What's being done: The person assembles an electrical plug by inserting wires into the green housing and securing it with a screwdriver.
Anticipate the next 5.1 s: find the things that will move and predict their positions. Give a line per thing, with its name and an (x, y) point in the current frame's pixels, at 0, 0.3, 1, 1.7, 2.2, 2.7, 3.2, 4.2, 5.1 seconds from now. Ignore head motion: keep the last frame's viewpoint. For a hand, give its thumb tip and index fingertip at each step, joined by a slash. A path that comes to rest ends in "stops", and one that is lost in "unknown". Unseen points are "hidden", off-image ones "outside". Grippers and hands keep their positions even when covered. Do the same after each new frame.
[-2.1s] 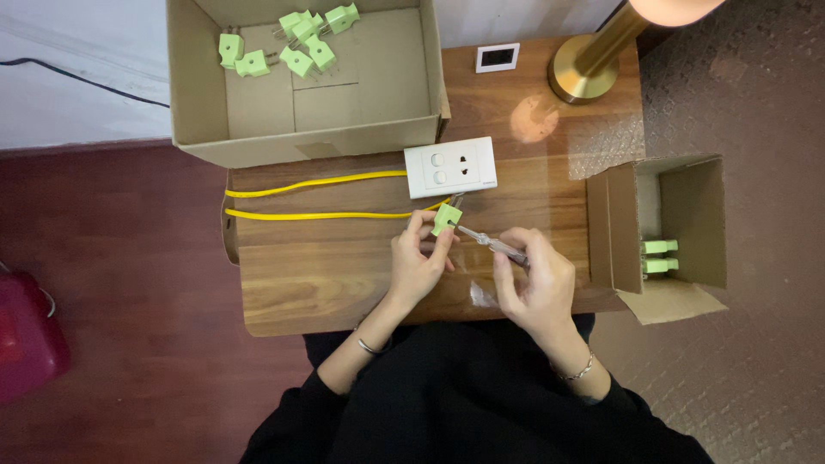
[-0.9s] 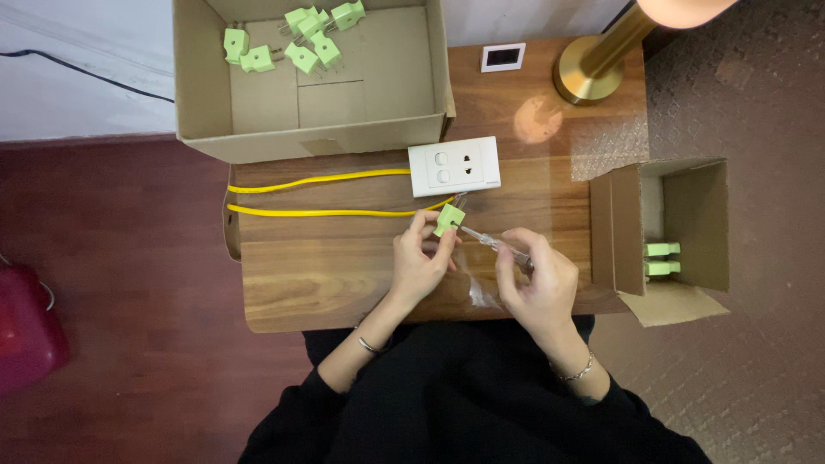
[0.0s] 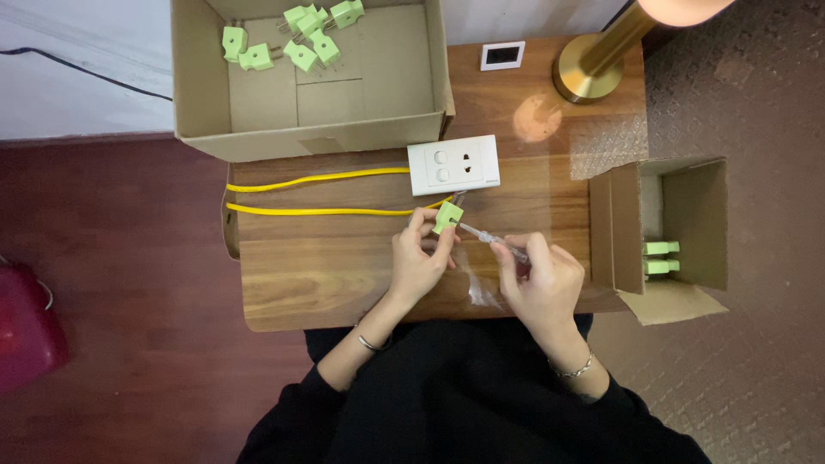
light green two-pin plug: (447, 217) (447, 217) (448, 217) (446, 216) (446, 216) (448, 213) (452, 220) (683, 215) (666, 231)
clear-handled screwdriver: (494, 241) (495, 241) (496, 241) (491, 242) (487, 244) (501, 237) (525, 192) stops
left hand: (449, 230)/(447, 220) (449, 230)/(447, 220) (450, 231)/(448, 219) (446, 228)/(446, 215) (446, 230)/(446, 215) (448, 226)/(446, 212) (449, 229)/(448, 218) (673, 220)/(676, 207) (666, 248)/(683, 258)
right hand: (500, 244)/(510, 245) (502, 252)/(504, 245) (502, 252)/(501, 242) (496, 250)/(503, 249) (485, 247)/(502, 253) (508, 243)/(516, 244) (525, 207)/(538, 210) (527, 204)/(539, 199) (535, 202)/(538, 200)

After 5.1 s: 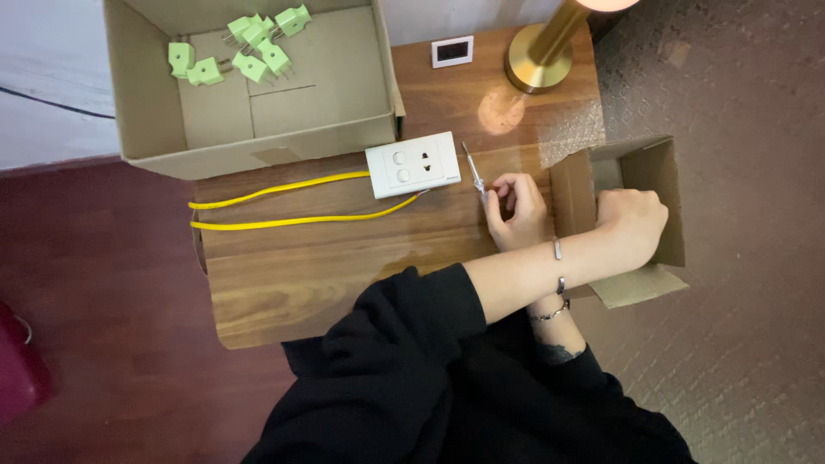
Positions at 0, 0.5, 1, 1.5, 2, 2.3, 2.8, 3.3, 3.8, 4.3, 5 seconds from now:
clear-handled screwdriver: (480, 184) (480, 192) (474, 182) (474, 182) (474, 182) (474, 182) (473, 181) (475, 181) (487, 178) (474, 206) (441, 201)
light green two-pin plug: (293, 19) (293, 19) (293, 19) (305, 11) (404, 199) (417, 223) stops
left hand: (629, 226)/(646, 235) (483, 124)/(512, 119) (270, 17)/(280, 3) (297, 27)/(297, 15) (407, 214)/(405, 183) (425, 234)/(416, 217) (426, 232)/(417, 211) (422, 230)/(414, 213) stops
right hand: (494, 191)/(496, 189) (493, 191)/(494, 191) (491, 191)/(491, 188) (492, 192)/(494, 185) (489, 193)/(493, 184) (486, 193)/(490, 183) (485, 192)/(490, 185) (475, 197)/(490, 191) (487, 190)/(501, 189) (450, 209)/(467, 202) (426, 205)/(431, 192)

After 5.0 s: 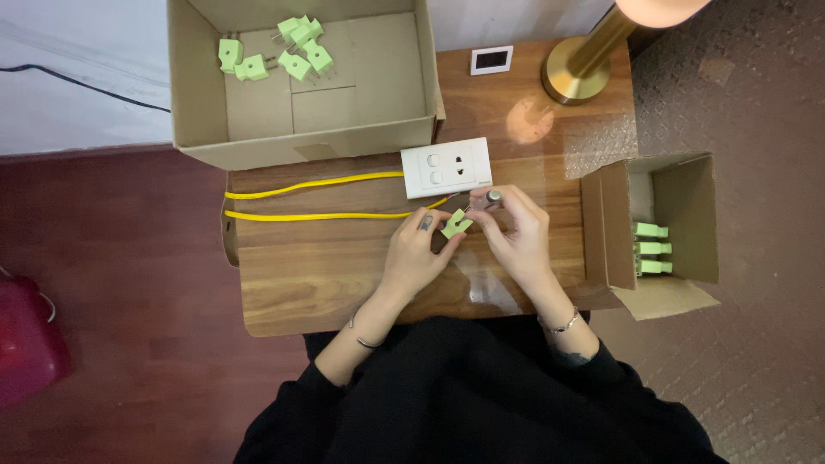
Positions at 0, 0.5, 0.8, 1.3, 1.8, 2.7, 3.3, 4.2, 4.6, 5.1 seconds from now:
clear-handled screwdriver: (482, 206) (475, 207) (471, 210) (467, 220) (463, 217) (463, 228) (467, 220) (473, 214) (471, 226) (465, 217)
right hand: (466, 209)/(473, 197) (458, 210)/(465, 196) (456, 213)/(463, 205) (455, 221)/(450, 210) (467, 222)/(450, 196) (448, 242)/(457, 209) (475, 222)/(453, 216) (480, 212)/(453, 194) (454, 235)/(464, 218) (474, 222)/(452, 201)

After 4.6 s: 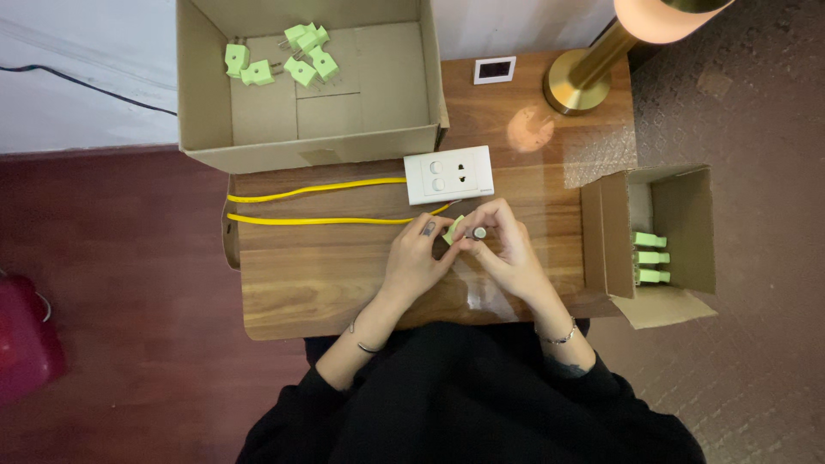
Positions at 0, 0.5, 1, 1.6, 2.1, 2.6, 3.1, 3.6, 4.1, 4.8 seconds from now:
clear-handled screwdriver: (474, 233) (468, 224) (470, 228) (476, 237) (474, 224) (477, 230) (471, 224) (482, 223) (545, 195) (524, 187)
right hand: (457, 241)/(467, 225) (477, 229)/(456, 208) (469, 232)/(459, 224) (455, 246)/(469, 232) (480, 236)/(463, 204) (459, 238)/(469, 225) (469, 230)/(466, 208) (475, 228)/(475, 212) (545, 205)/(559, 205) (492, 225)/(489, 216)

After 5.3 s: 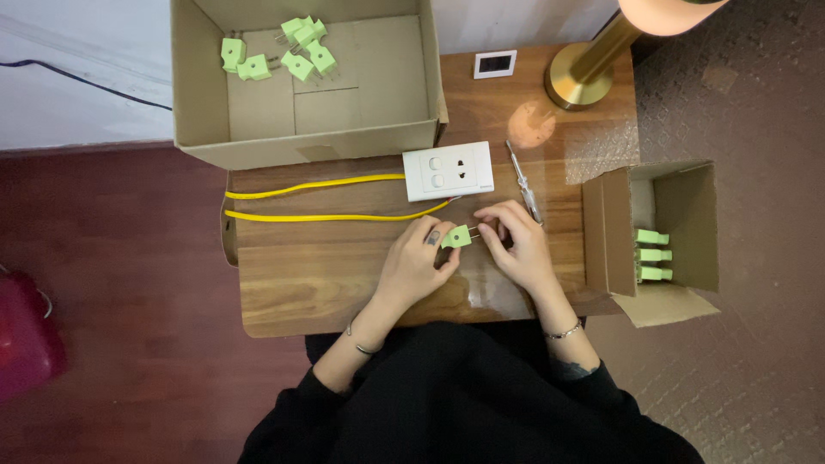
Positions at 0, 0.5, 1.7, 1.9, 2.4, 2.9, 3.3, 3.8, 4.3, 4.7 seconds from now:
right hand: (481, 226)/(477, 216) (460, 252)/(464, 229) (478, 233)/(480, 210) (487, 224)/(481, 210) (484, 226)/(471, 218) (495, 218)/(488, 210) (486, 223)/(482, 220) (478, 235)/(478, 233) (480, 232)/(480, 232) (489, 226)/(487, 226)

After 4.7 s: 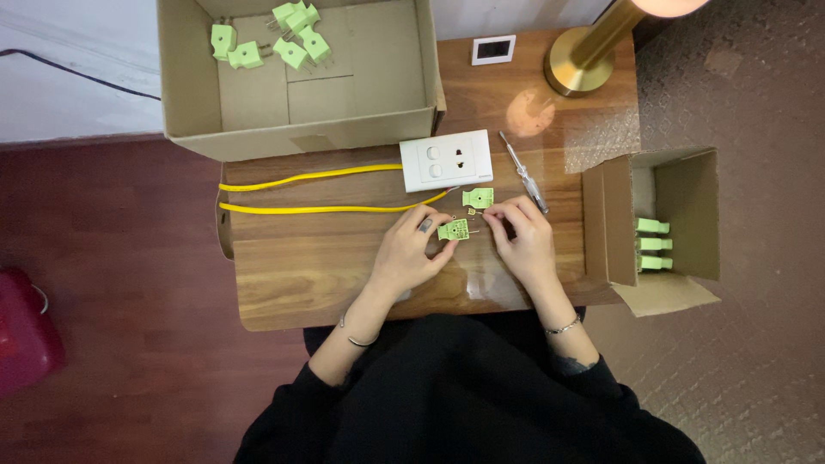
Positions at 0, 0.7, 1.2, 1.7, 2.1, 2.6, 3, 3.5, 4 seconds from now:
left hand: (451, 243)/(448, 223) (451, 243)/(450, 223) (451, 243)/(451, 223) (450, 242)/(450, 222) (450, 243)/(449, 220) (435, 223)/(441, 211) (424, 217)/(435, 205) (434, 212)/(431, 208) (429, 235)/(430, 233)
right hand: (487, 215)/(486, 215) (472, 235)/(473, 230) (472, 235)/(473, 231) (477, 231)/(477, 227) (486, 220)/(487, 220) (467, 235)/(471, 220) (461, 240)/(464, 217) stops

